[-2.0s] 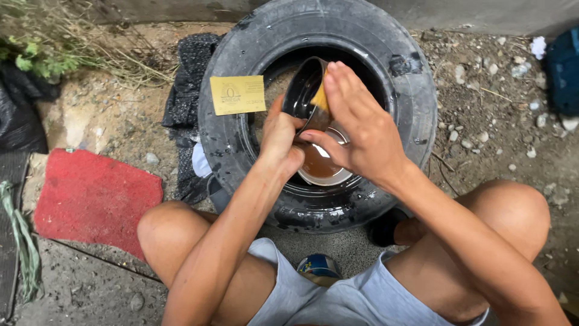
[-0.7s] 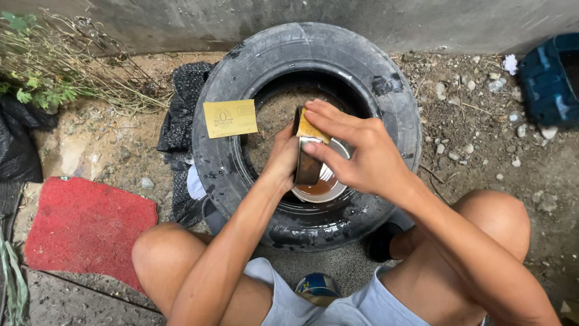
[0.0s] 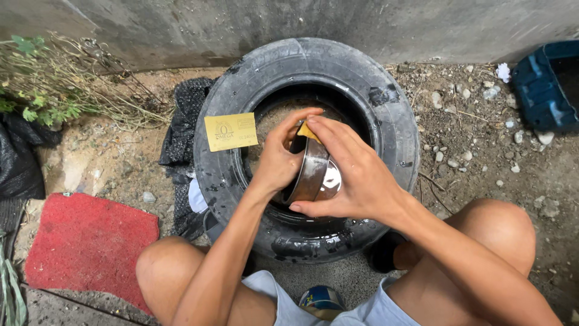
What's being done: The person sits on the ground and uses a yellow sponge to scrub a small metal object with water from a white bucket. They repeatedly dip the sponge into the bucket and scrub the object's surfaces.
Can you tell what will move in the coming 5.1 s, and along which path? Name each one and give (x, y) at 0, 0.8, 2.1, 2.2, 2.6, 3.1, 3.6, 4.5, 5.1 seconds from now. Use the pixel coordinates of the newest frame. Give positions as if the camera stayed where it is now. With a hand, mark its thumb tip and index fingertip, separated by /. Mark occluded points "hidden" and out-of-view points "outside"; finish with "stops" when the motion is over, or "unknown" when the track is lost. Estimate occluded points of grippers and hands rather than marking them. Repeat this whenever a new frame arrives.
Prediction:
round rusty metal drum: (308, 168) (304, 178) (307, 189) (307, 183) (306, 179) (306, 180) (316, 174) (309, 178) (326, 172)
small yellow scrubbing pad: (308, 132) (305, 148) (311, 160) (297, 182) (294, 186) (309, 148) (319, 143) (307, 148) (321, 148)
left hand: (315, 151)/(318, 116) (296, 137)/(318, 135) (299, 153)/(319, 153) (299, 150)/(320, 147) (297, 146)/(315, 149) (296, 142)/(318, 148) (315, 158)/(323, 142) (310, 148)/(320, 138) (327, 144)/(337, 136)
right hand: (297, 207)/(311, 120) (292, 206)/(299, 134) (324, 169)/(311, 149) (313, 191)/(301, 173) (306, 208)/(293, 188) (322, 158)/(310, 144) (304, 208)/(319, 136) (299, 215)/(298, 142) (309, 182)/(306, 141)

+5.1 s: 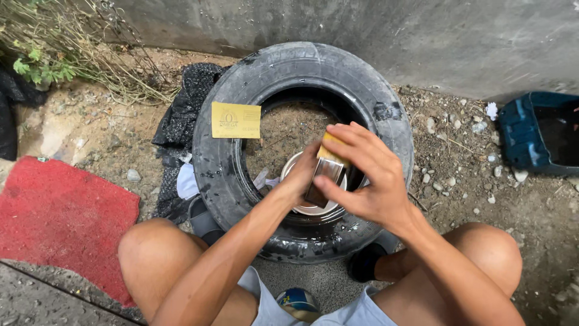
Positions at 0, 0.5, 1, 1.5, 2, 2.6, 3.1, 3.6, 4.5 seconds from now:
round rusty metal drum: (327, 175) (333, 174) (342, 176) (328, 182) (325, 186) (321, 189) (320, 167) (313, 180) hidden
small yellow scrubbing pad: (332, 149) (341, 132) (322, 175) (328, 153) (330, 152) (321, 175) (318, 167) hidden hidden
left hand: (328, 150)/(338, 144) (337, 160)/(349, 152) (334, 152)/(352, 159) (326, 147)/(344, 152) (332, 165)/(347, 168) (319, 158)/(338, 165) (317, 155)/(335, 162) (296, 172)/(297, 159) (302, 190)/(298, 190)
right hand: (314, 181)/(322, 139) (313, 204)/(339, 132) (312, 197)/(312, 185) (317, 187)/(330, 146) (308, 215)/(330, 142) (309, 196)/(313, 166) (312, 192)/(309, 172) (330, 180)/(330, 164) (313, 191)/(311, 193)

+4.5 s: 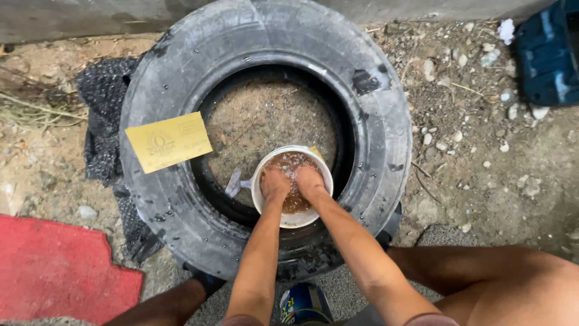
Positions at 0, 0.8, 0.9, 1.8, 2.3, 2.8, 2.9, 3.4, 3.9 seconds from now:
round rusty metal drum: hidden (282, 157) (280, 157) (296, 211) (299, 227) (300, 223) (300, 220) (303, 222) (309, 224)
small yellow scrubbing pad: hidden (298, 143) (300, 137) (303, 182) (305, 181) (316, 185) (314, 188) (320, 193) (327, 220)
left hand: (287, 172)/(282, 171) (267, 159)/(261, 146) (264, 159)/(256, 146) (301, 232)/(303, 223) (310, 250)/(312, 226) (291, 215)/(281, 199) (291, 208)/(282, 198) (306, 207)/(285, 198) (310, 210)/(303, 199)
right hand: (299, 170)/(297, 171) (302, 136)/(303, 135) (306, 129)/(305, 131) (302, 172)/(307, 170) (298, 174)/(301, 172) (301, 171)/(313, 177) (303, 172)/(307, 180) (311, 185)/(311, 180) (328, 220)/(335, 217)

